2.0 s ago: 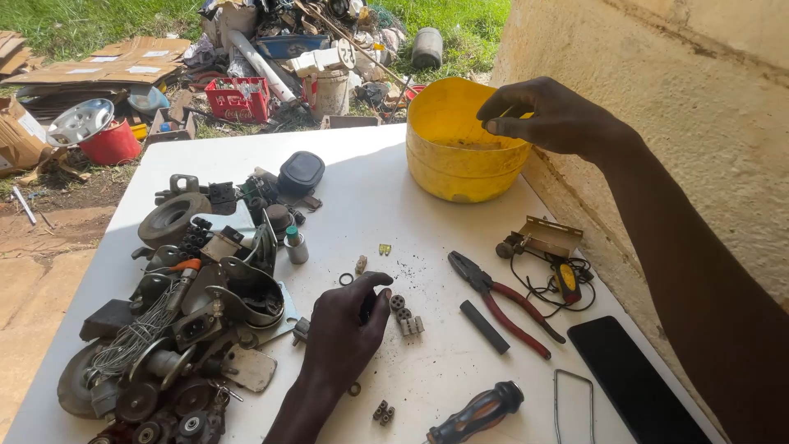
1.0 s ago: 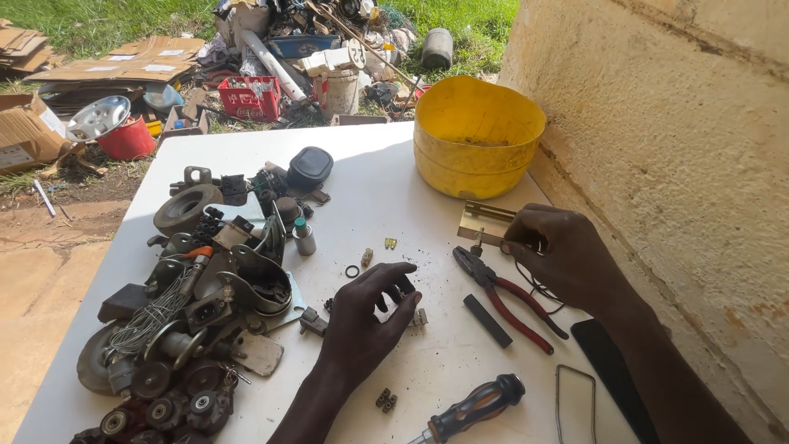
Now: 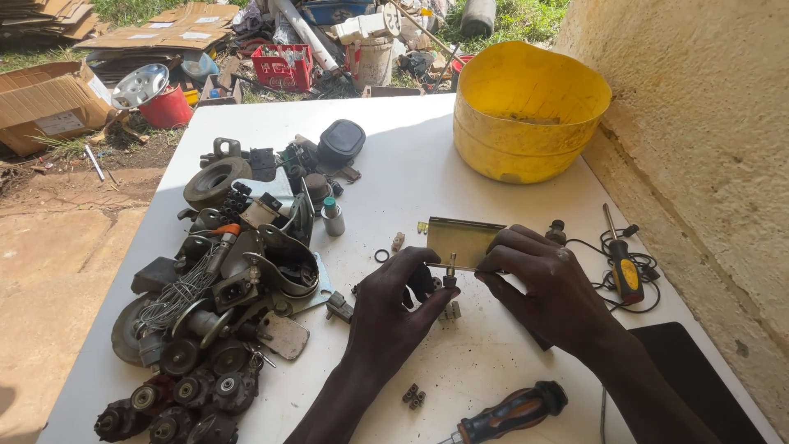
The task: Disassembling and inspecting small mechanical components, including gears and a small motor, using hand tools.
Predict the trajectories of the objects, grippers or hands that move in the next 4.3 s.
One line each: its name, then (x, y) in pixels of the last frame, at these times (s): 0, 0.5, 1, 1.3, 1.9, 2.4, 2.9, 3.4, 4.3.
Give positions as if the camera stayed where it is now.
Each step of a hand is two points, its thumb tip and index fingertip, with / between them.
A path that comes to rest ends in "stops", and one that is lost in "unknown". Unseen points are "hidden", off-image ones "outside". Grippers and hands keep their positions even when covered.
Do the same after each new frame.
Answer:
small black connector with metal pin: (449, 280) (436, 272) (437, 271) (431, 270) (430, 275) (425, 274) hidden hidden (392, 280)
left hand: (455, 292)/(441, 264) (441, 282)/(452, 257) (434, 278)/(445, 253) (433, 280)/(441, 258) (441, 282)/(439, 266) (435, 275)/(439, 270) (434, 281)/(444, 247) (403, 268)/(425, 272) (432, 271)/(422, 241)
right hand: (479, 273)/(482, 273) (466, 274)/(466, 273) (468, 276)/(468, 278) (467, 274)/(467, 278) (465, 275)/(471, 283) (462, 274)/(470, 285) (472, 271)/(478, 280) (474, 273)/(474, 274) (467, 282)/(463, 286)

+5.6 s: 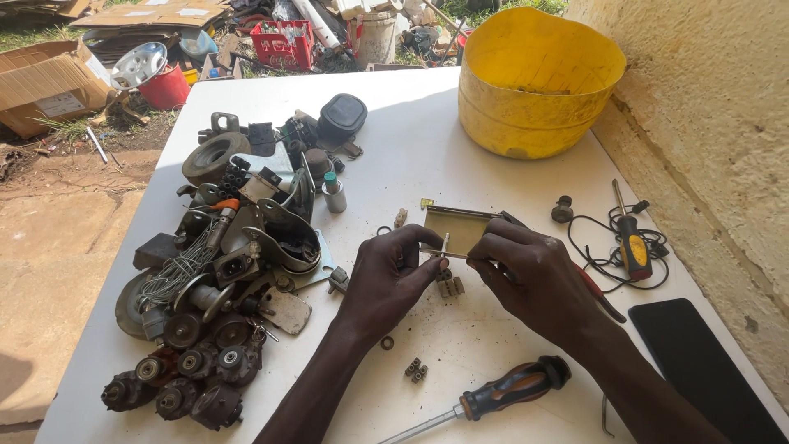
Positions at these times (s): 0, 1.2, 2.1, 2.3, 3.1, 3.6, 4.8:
small black connector with metal pin: hidden (395, 259) (392, 244) (391, 242) (388, 233) (430, 239) (451, 247)
left hand: (444, 258)/(444, 245) (374, 207)/(414, 205) (393, 242)/(405, 209) (397, 227)/(409, 209) (381, 211)/(411, 208) (434, 245)/(443, 213) (448, 250)/(458, 231)
right hand: (472, 257)/(468, 263) (489, 243)/(485, 246) (478, 260)/(466, 245) (464, 271)/(447, 263) (462, 263)/(452, 255) (479, 246)/(479, 239) (483, 247)/(482, 235)

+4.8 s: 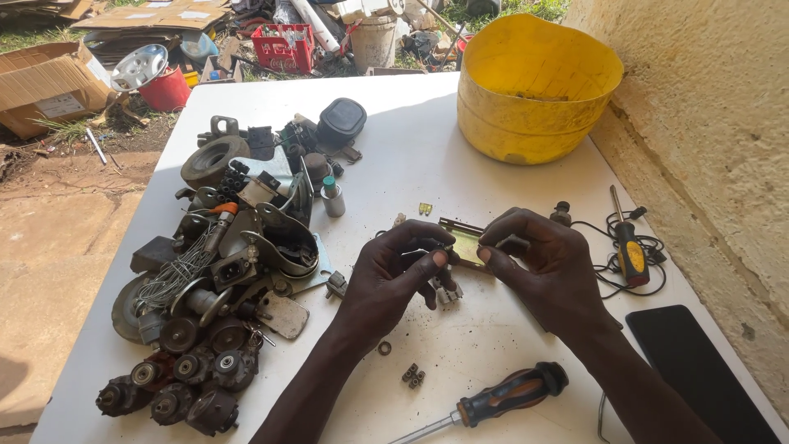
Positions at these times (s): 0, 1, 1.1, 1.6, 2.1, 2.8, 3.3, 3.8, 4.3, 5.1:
brass-colored metal bracket: (465, 243) (465, 243) (465, 243) (465, 243) (465, 243) (459, 228) (431, 231) (432, 230) (438, 228) (448, 230)
small black connector with metal pin: (448, 254) (448, 250) (448, 251) (411, 226) (409, 232) (394, 244) hidden hidden hidden hidden
left hand: (445, 257)/(455, 238) (439, 251)/(449, 237) (439, 250)/(449, 237) (411, 230)/(414, 226) (404, 232)/(417, 230) (427, 242)/(423, 227) (439, 233)/(445, 232) (452, 251)/(456, 258) (455, 257)/(459, 265) (458, 268)/(462, 258)
right hand: (479, 254)/(479, 242) (481, 255)/(473, 243) (481, 256)/(472, 243) (533, 194)/(535, 191) (578, 77)/(571, 72) (481, 252)/(477, 250) (462, 258)/(463, 243) (462, 250)/(473, 252) (463, 252)/(471, 258) (467, 267)/(448, 234)

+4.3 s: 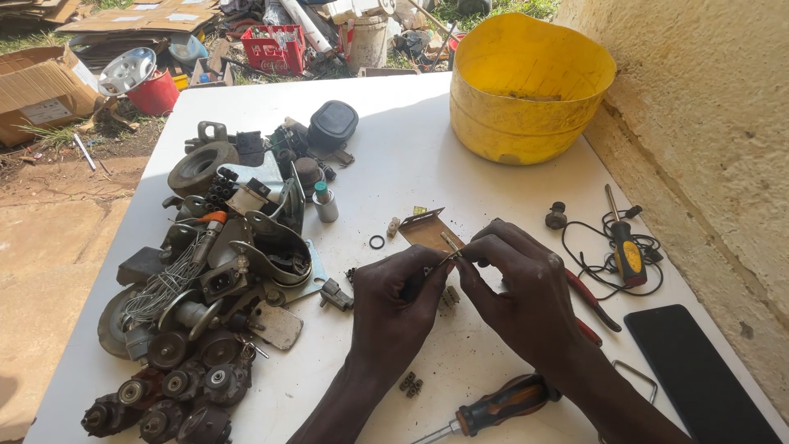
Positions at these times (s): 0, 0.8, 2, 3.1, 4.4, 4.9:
brass-colored metal bracket: (432, 234) (442, 237) (484, 187) hidden hidden hidden
small black connector with metal pin: hidden hidden (387, 247) hidden (434, 249) (430, 251)
left hand: (450, 264)/(454, 272) (452, 275)/(457, 264) (415, 242)/(412, 218) (426, 254)/(437, 218) (437, 259)/(432, 254) (430, 258)/(433, 242)
right hand: (458, 257)/(466, 264) (462, 274)/(442, 240) (496, 214)/(487, 205) (468, 235)/(473, 211) (442, 258)/(445, 252) (445, 257)/(436, 259)

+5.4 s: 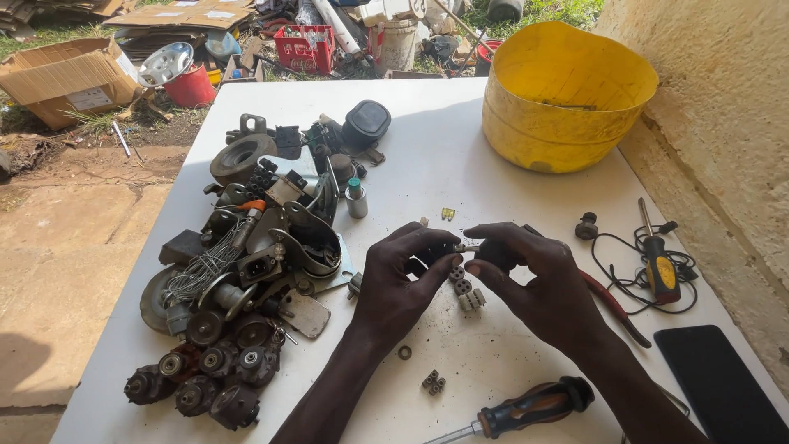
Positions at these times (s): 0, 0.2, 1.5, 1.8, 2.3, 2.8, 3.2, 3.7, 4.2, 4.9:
off-white terminal block: (472, 300) (472, 300) (464, 253) (464, 255) (524, 233) hidden hidden hidden hidden hidden
black terminal strip: hidden hidden hidden hidden (380, 285) (380, 285) (380, 285) (406, 250) (442, 264) (446, 265)
left hand: (456, 254)/(462, 238) (463, 265)/(475, 247) (458, 246)/(473, 251) (450, 243)/(465, 263) (377, 199)/(404, 190) (333, 226)/(370, 192) (327, 224)/(362, 189) (365, 231)/(374, 193) (442, 269)/(437, 250) (442, 274)/(438, 270)
right hand: (474, 261)/(465, 235) (479, 263)/(464, 249) (480, 263)/(469, 246) (476, 268)/(462, 249) (536, 213)/(489, 215) (415, 230)/(414, 221) (411, 237)/(420, 260) (419, 247)/(410, 264) (466, 260)/(442, 264) (450, 274)/(458, 268)

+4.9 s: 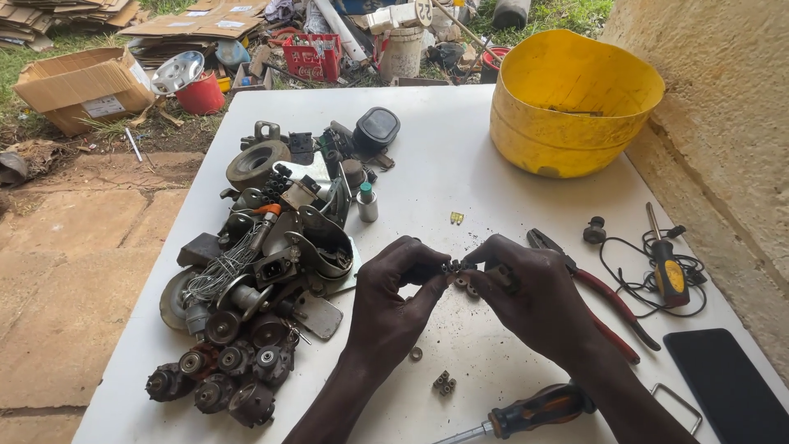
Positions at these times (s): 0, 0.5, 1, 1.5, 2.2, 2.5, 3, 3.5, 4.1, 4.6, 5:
left hand: (453, 276)/(450, 272) (457, 275)/(460, 251) (449, 275)/(457, 256) (457, 271)/(456, 268) (452, 266)/(455, 250) (469, 286)/(476, 260) (441, 269)/(456, 252) (448, 272)/(463, 270) (440, 281)/(453, 250) (413, 268)/(433, 234) (392, 294)/(423, 276)
right hand: (461, 276)/(469, 271) (466, 272)/(471, 258) (467, 278)/(463, 260) (468, 270)/(471, 274) (484, 246)/(478, 265) (462, 269)/(474, 277) (576, 27)/(581, 42) (561, 103)/(554, 94) (508, 285)/(503, 266) (463, 280)/(454, 269) (470, 293)/(455, 281)

